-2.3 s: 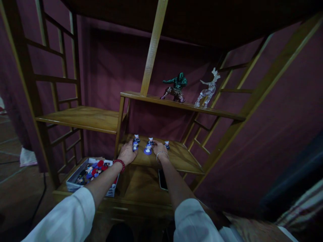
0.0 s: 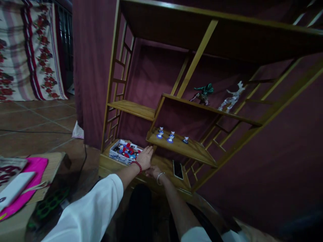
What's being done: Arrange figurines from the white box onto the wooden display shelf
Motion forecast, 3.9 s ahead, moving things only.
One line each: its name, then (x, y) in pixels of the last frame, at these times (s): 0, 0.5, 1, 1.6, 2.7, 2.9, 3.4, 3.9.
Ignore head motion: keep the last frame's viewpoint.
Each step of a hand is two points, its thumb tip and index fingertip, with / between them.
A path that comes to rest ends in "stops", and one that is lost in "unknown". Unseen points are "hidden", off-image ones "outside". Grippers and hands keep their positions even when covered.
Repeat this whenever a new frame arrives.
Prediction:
left hand: (150, 161)/(153, 150) (131, 169)/(132, 161) (125, 155)/(128, 153) (125, 148)/(126, 147) stops
right hand: (149, 169)/(146, 169) (134, 169)/(132, 169) (133, 156)/(130, 155) stops

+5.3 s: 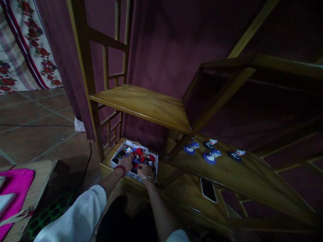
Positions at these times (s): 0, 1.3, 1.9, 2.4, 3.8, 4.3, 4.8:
left hand: (133, 164)/(134, 156) (130, 159)/(131, 158) (129, 160)/(130, 157) (129, 159)/(129, 157) (133, 165)/(132, 164) (133, 165)/(132, 164) (134, 164)/(134, 162)
right hand: (139, 168)/(137, 168) (138, 169)/(141, 158) (142, 167)/(142, 162) (140, 169)/(139, 161) (141, 171)/(140, 164) (141, 169)/(139, 165) (139, 166)/(140, 161)

